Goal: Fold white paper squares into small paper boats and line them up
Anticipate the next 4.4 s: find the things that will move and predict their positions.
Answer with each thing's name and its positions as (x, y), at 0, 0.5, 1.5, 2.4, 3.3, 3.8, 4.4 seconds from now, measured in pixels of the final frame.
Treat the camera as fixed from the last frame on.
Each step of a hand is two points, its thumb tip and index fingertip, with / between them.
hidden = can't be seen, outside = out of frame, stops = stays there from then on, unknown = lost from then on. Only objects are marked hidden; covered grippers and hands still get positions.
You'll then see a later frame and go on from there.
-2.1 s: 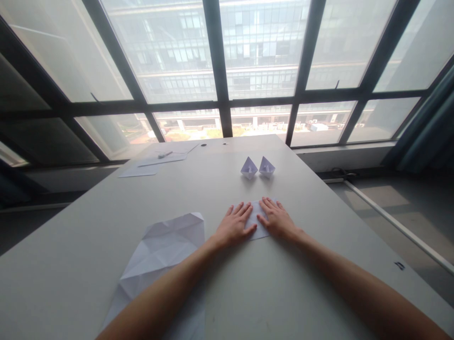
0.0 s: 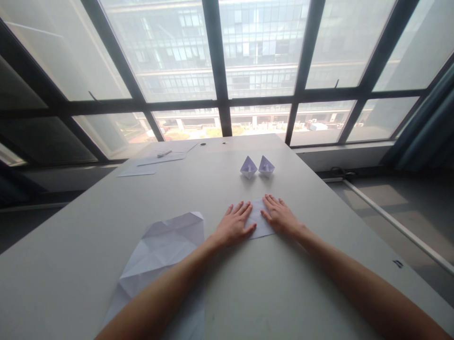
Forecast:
right hand: (262, 211)/(263, 198) (274, 202)/(273, 191) (268, 200)/(258, 203) (258, 214)/(259, 199) (257, 231)/(254, 204) (257, 227)/(254, 205) (257, 227)/(254, 204)

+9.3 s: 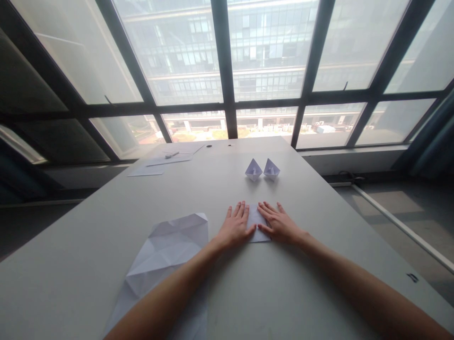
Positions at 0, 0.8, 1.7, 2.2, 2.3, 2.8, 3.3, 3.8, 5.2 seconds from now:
left hand: (256, 225)/(249, 207) (257, 221)/(251, 205) (249, 219)/(251, 204) (248, 220)/(254, 202) (250, 222)/(257, 209) (249, 213)/(247, 197) (250, 221)/(251, 214) (256, 230)/(264, 218) (261, 231)/(255, 210)
right hand: (258, 226)/(256, 207) (258, 225)/(257, 207) (259, 226)/(256, 207) (259, 226)/(256, 202) (259, 226)/(254, 205) (260, 217)/(254, 208) (275, 199)/(266, 205) (282, 203)/(277, 195) (270, 211)/(264, 198)

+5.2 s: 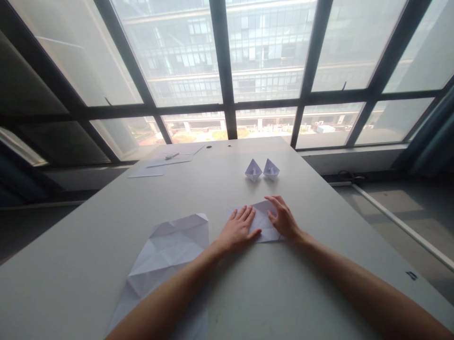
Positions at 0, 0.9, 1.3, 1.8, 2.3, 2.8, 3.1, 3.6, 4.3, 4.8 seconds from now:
left hand: (261, 231)/(256, 210) (256, 223)/(254, 212) (255, 225)/(256, 210) (252, 222)/(250, 206) (255, 224)/(253, 208) (249, 218)/(248, 205) (251, 220)/(248, 205) unknown
right hand: (270, 210)/(264, 198) (260, 222)/(256, 223) (259, 222)/(251, 217) (257, 231)/(255, 211) (264, 214)/(258, 201) (262, 224)/(249, 217) (264, 222)/(251, 218) (263, 222)/(250, 216) (261, 223)/(251, 214) (264, 221)/(254, 215)

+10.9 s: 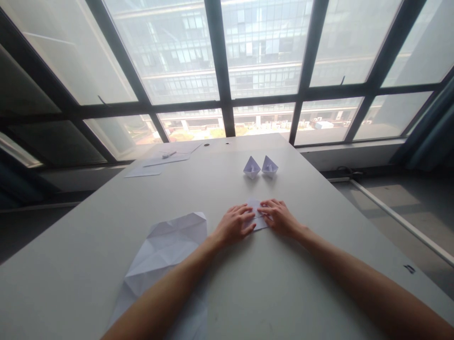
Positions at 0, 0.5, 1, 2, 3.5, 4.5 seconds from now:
white paper sheet being folded: (256, 216) (255, 213) (255, 214) (255, 213) (254, 210) (254, 205)
left hand: (255, 225)/(258, 215) (254, 227)/(255, 215) (243, 213)/(251, 206) (250, 219)/(256, 209) (249, 220)/(252, 209) (245, 219)/(250, 212)
right hand: (265, 215)/(257, 211) (259, 226)/(259, 214) (266, 208)/(260, 203) (266, 213)/(256, 213) (263, 218)/(258, 211) (274, 211)/(266, 215)

